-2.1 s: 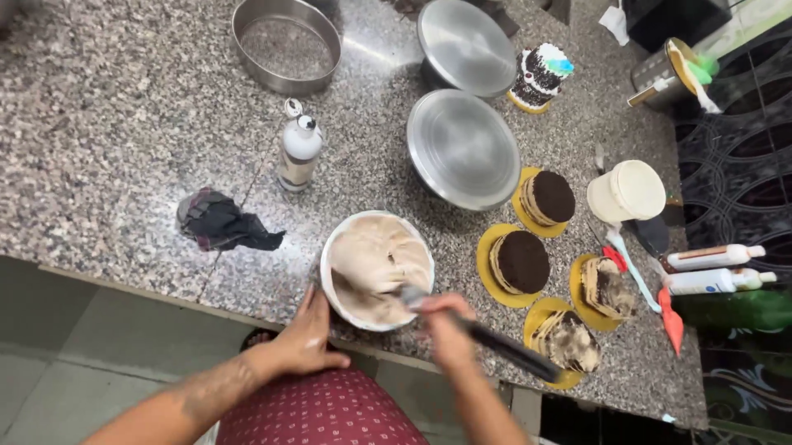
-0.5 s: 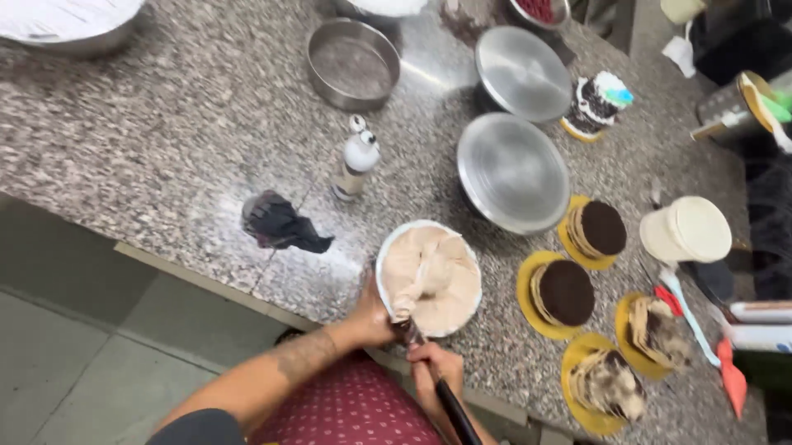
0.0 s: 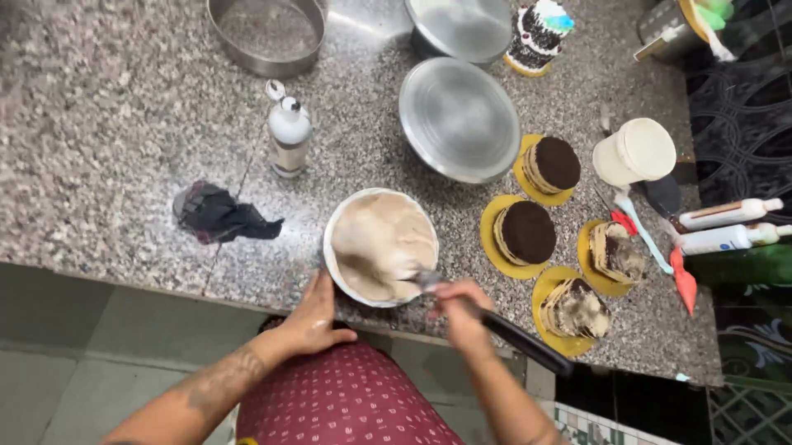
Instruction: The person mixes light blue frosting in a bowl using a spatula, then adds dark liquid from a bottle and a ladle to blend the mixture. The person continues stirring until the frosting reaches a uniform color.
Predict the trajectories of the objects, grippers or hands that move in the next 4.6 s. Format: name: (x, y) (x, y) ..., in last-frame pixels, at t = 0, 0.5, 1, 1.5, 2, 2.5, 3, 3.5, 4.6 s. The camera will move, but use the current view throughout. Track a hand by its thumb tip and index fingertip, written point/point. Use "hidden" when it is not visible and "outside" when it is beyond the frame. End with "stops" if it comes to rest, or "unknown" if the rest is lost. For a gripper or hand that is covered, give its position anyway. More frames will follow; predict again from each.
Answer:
long metal icing spatula with dark handle: (458, 300) (411, 326) (459, 284) (436, 315) (436, 310) (447, 316) (436, 311) (472, 305) (456, 309)
left hand: (359, 330)/(331, 255) (364, 311)/(346, 248) (361, 339)/(336, 260) (362, 301)/(342, 238) (364, 329)/(343, 252) (364, 317)/(350, 253) (368, 326)/(350, 254) (388, 292)/(352, 233) (401, 296)/(345, 253)
right hand: (425, 301)/(424, 303) (412, 308)/(405, 312) (429, 284)/(433, 287) (421, 301)/(417, 304) (424, 295)/(423, 300) (431, 307)/(425, 309) (426, 305)/(426, 309) (454, 297)/(454, 282) (472, 328)/(477, 316)

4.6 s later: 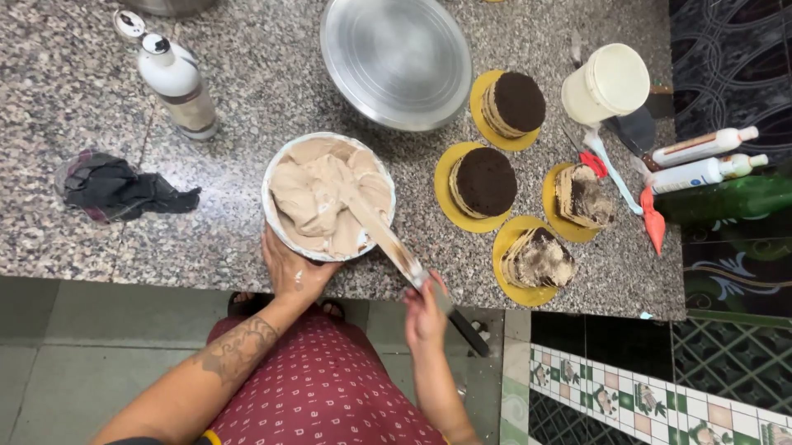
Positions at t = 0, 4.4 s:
long metal icing spatula with dark handle: (412, 269) (422, 332)
left hand: (344, 262)/(277, 220) (296, 337)/(310, 298)
right hand: (428, 288)/(435, 274) (435, 340)/(427, 324)

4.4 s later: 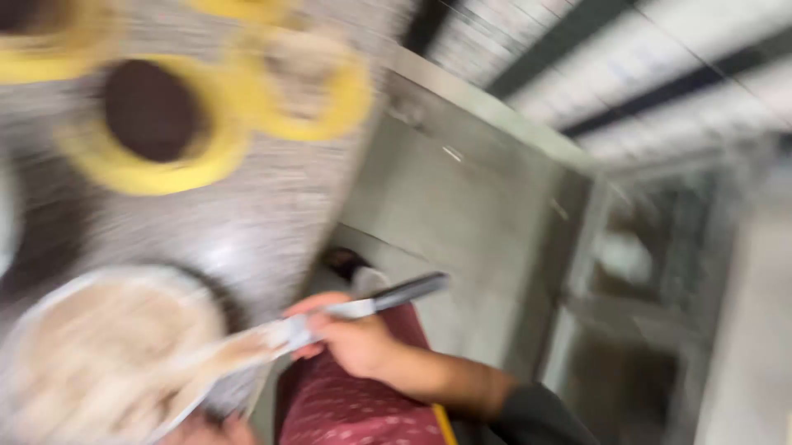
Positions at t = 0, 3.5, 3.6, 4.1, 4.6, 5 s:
white bowl of beige frosting: (111, 358) (158, 287) (137, 291) (128, 311) (119, 319) (109, 340)
long metal icing spatula with dark handle: (297, 331) (164, 239) (179, 242) (189, 318) (190, 361) (173, 320)
left hand: (253, 426)/(222, 401) (218, 321)/(146, 346) (203, 324)/(131, 344) (235, 346)/(123, 352) (207, 348)/(88, 360) (215, 370)/(94, 375)
right hand: (313, 319)/(295, 317) (258, 250)/(222, 232) (247, 240)/(211, 226) (217, 319)/(200, 308) (212, 350)/(188, 340) (199, 320)/(180, 315)

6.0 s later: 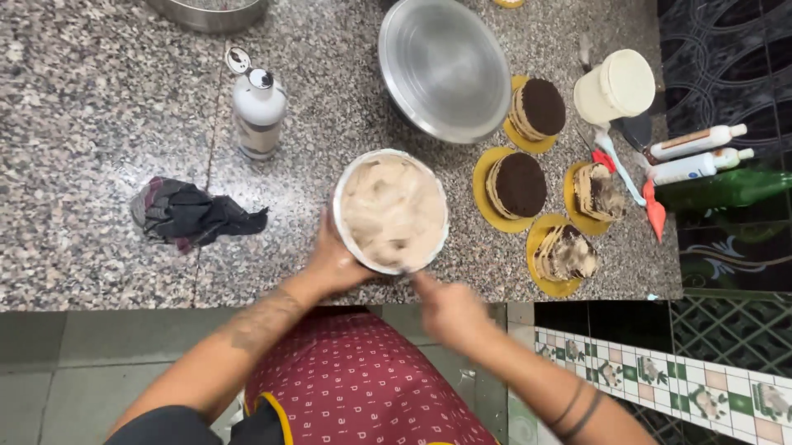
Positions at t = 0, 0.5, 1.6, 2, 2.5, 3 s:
long metal icing spatula with dark handle: (410, 272) (450, 246) (409, 277) (455, 254) (406, 280) (428, 241)
left hand: (381, 289)/(353, 214) (370, 310)/(339, 216) (378, 303)/(354, 220) (373, 308)/(344, 218) (374, 284)/(361, 218) (392, 266)/(372, 218)
right hand: (431, 291)/(420, 276) (464, 267)/(453, 255) (443, 289)/(426, 266) (470, 272)/(459, 263) (443, 289)/(427, 270) (457, 277)/(444, 248)

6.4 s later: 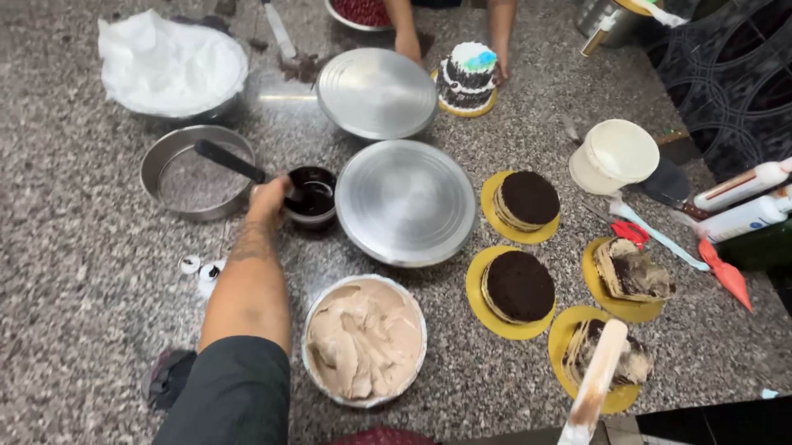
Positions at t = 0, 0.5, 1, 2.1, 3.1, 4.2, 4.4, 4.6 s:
long metal icing spatula with dark handle: hidden hidden hidden (451, 351) (442, 379) (416, 368) (417, 357) (413, 377)
steel cup of dark chocolate with black-handled utensil: (311, 198) (294, 201) (266, 172) (320, 377) (298, 330) (301, 340) (293, 339) (285, 333)
left hand: (289, 179)/(287, 192) (273, 187)/(272, 191) (222, 157)/(223, 175) (291, 359)/(267, 378) (267, 312)/(254, 321) (265, 320)/(261, 331) (257, 321)/(256, 334) (247, 322)/(240, 334)

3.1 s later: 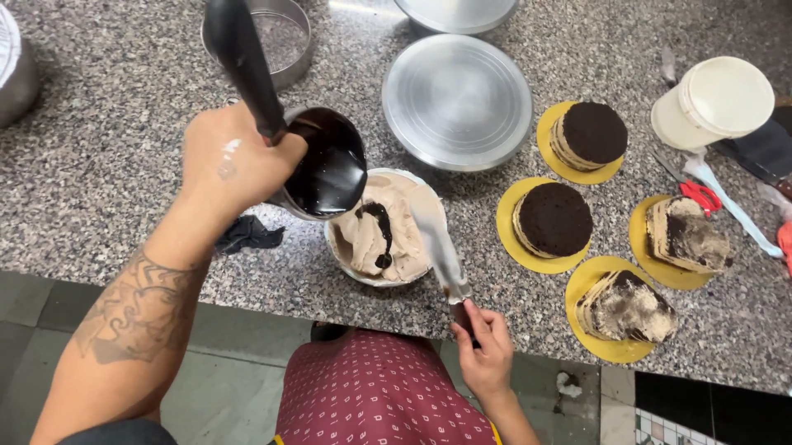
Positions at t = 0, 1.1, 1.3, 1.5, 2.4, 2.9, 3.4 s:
long metal icing spatula with dark handle: (448, 272) (426, 253) (429, 243) (421, 263) (428, 278) stops
steel cup of dark chocolate with black-handled utensil: (317, 164) (319, 180) (312, 177) (305, 169) (318, 161) (321, 159) (322, 156)
left hand: (291, 136)/(278, 144) (288, 149)/(283, 162) (281, 149)/(279, 164) (271, 149)/(265, 159) (282, 142)/(260, 151) stops
right hand: (455, 327)/(467, 299) (435, 300)/(446, 275) (435, 296)/(446, 267) (438, 317)/(439, 284) (447, 341)/(448, 306) stops

